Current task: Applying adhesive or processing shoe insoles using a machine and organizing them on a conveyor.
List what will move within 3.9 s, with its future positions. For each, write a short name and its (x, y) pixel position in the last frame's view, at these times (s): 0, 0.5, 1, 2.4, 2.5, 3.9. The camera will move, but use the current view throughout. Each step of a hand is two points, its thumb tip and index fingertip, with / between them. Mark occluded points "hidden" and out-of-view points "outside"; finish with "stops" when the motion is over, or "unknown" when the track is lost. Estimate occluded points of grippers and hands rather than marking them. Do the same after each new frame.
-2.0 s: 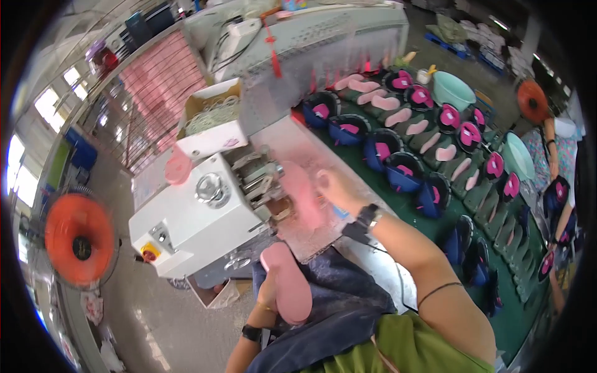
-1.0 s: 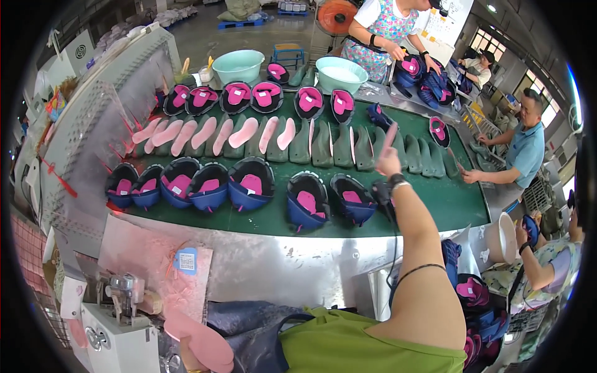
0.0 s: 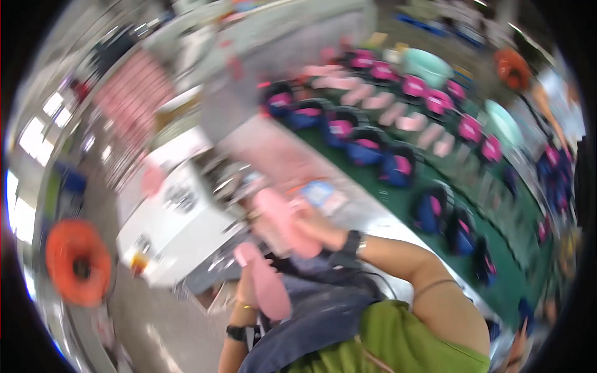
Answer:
stack of pink insoles: (264, 282) (257, 293) (263, 285) (285, 258) (286, 258) (278, 279)
pink insole: (286, 222) (285, 209) (257, 162) (515, 223) (513, 221) hidden
left hand: (248, 264)/(267, 263) (240, 276)/(262, 275) (249, 268)/(267, 264) (280, 250)/(291, 249) (280, 250)/(291, 250) (265, 264)/(279, 263)
right hand: (289, 217)/(288, 211) (278, 191)/(280, 182) (276, 177)/(281, 168) (510, 233)/(511, 229) (510, 231)/(512, 226) (299, 173)/(301, 163)

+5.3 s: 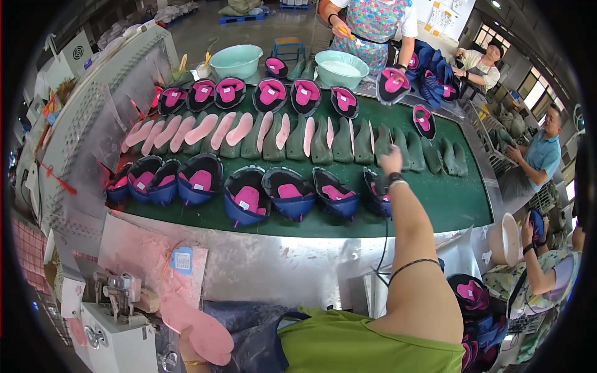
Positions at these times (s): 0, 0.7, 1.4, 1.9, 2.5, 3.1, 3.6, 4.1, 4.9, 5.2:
stack of pink insoles: (198, 329) (203, 352) (204, 351) (208, 359) (197, 333) (211, 328) (205, 353) (209, 354) (203, 345) (206, 336)
pink insole: hidden (165, 298) (137, 289) (122, 227) (411, 158) (402, 156) stops
pink insole: hidden hidden hidden hidden hidden (166, 313) (141, 300) (128, 304) (291, 162) (412, 154)
left hand: (187, 327)/(195, 319) (183, 344)/(195, 334) (182, 346)/(197, 334) (189, 357)/(193, 348) (184, 328)/(192, 321) (190, 318)/(194, 315) (181, 345)/(200, 333) (187, 346)/(203, 336) (188, 337)/(196, 331) (189, 329)/(199, 322)
right hand: (385, 155)/(392, 145) (165, 282)/(167, 278) (150, 268)/(152, 259) (134, 243)/(138, 243) (410, 170)/(412, 164) (188, 299)/(197, 296) (147, 278)/(144, 266) (152, 260)/(153, 252) (299, 165)/(300, 166) (404, 172)/(408, 164)

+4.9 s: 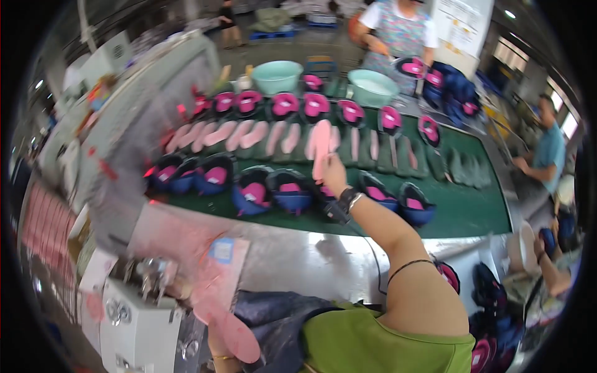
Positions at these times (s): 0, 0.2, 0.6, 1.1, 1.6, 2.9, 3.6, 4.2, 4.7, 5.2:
stack of pink insoles: (227, 328) (231, 319) (234, 321) (234, 322) (242, 319) (236, 339) (237, 343) (235, 319) (248, 320) (244, 322)
pink insole: (321, 149) (420, 149) (428, 161) stops
pink insole: hidden hidden hidden hidden hidden (171, 239) (200, 193) (460, 166) (455, 169) (455, 169)
left hand: (213, 319)/(221, 314) (215, 311)/(226, 305) (216, 310)/(227, 305) (220, 306)/(222, 300) (220, 309)/(237, 302) (216, 330)/(232, 320) (230, 342)/(223, 334) (216, 306)/(230, 304) (229, 303)/(241, 302) (227, 304)/(225, 307)
right hand: (324, 159)/(325, 161) (415, 167)/(419, 161) (432, 177)/(432, 172) (411, 165)/(412, 160) (256, 284)/(258, 283) (191, 244)/(193, 234) (208, 206)/(211, 210) (460, 180)/(462, 176) (430, 165)/(432, 157) (236, 301)/(233, 296)

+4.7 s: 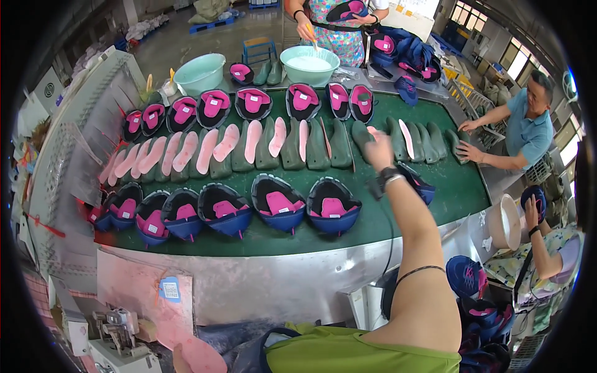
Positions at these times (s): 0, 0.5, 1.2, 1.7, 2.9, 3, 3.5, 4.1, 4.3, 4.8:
stack of pink insoles: (199, 354) (194, 357) outside outside (200, 353) (202, 355) (205, 341) outside stops
pink insole: hidden (141, 355) (106, 327) (110, 322) (425, 154) (422, 149) (426, 158) stops
pink insole: hidden hidden hidden hidden hidden hidden hidden (142, 341) (118, 336) (127, 320)
left hand: (176, 342)/(187, 338) (172, 344)/(176, 344) (183, 372)/(197, 358) outside/(190, 372) (188, 345)/(195, 337) (191, 347)/(198, 340) (198, 337)/(197, 332) (185, 371)/(203, 355) (187, 370)/(202, 357) (189, 372)/(202, 360)
right hand: (370, 144)/(372, 133) (172, 346)/(171, 339) (140, 303)/(130, 287) (129, 308)/(135, 304) (431, 169)/(432, 162) (422, 162)/(427, 153) (226, 264)/(230, 258) (152, 309)/(154, 306) (144, 307)/(143, 301) (138, 305)/(142, 299)

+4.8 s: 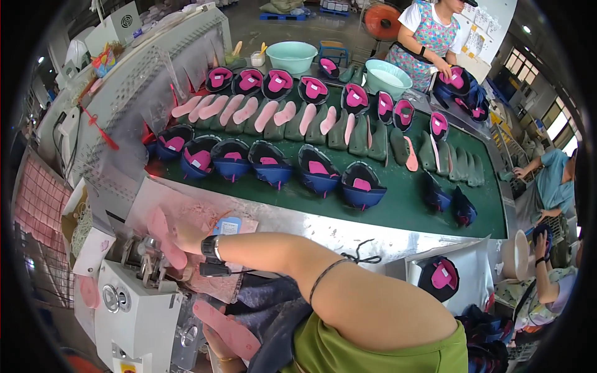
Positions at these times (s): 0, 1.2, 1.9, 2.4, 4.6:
stack of pink insoles: (227, 329) (236, 289) (244, 293) (231, 306) (250, 289)
pink insole: (166, 237) (462, 161) (457, 164) stops
pink insole: hidden hidden hidden (228, 268) (466, 180)
left hand: (203, 320)/(221, 309) (212, 272)/(230, 275) (226, 272)/(240, 272) (217, 296)/(224, 290) (231, 267)/(248, 267)
right hand: (171, 236)/(175, 232) (465, 175)/(465, 173) (356, 162)/(352, 156) (229, 265)/(223, 252) (468, 190)/(471, 186)

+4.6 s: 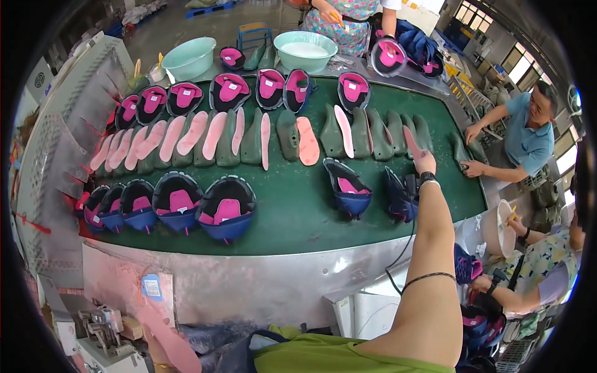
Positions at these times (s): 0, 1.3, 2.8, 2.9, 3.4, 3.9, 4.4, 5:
pink insole: hidden (126, 309) (409, 131) (421, 141) (415, 144) (415, 144) (415, 144) hidden
salmon-pink insole: (307, 141) (307, 141) (307, 141) (307, 141) (307, 141) (300, 139) (306, 126) (168, 238)
left hand: (146, 326)/(164, 322) (184, 359)/(182, 354) (175, 339)/(173, 332) (172, 338)/(173, 335) (185, 345)/(179, 335) (188, 357)/(183, 351) (191, 349)/(187, 343) (186, 328)/(182, 315)
right hand: (417, 157)/(420, 150) (121, 302)/(122, 293) (404, 151)/(409, 144) (425, 158)/(426, 151) (389, 135)/(394, 124) (295, 165)/(296, 158) (313, 123)/(317, 121) (198, 234)/(190, 226)

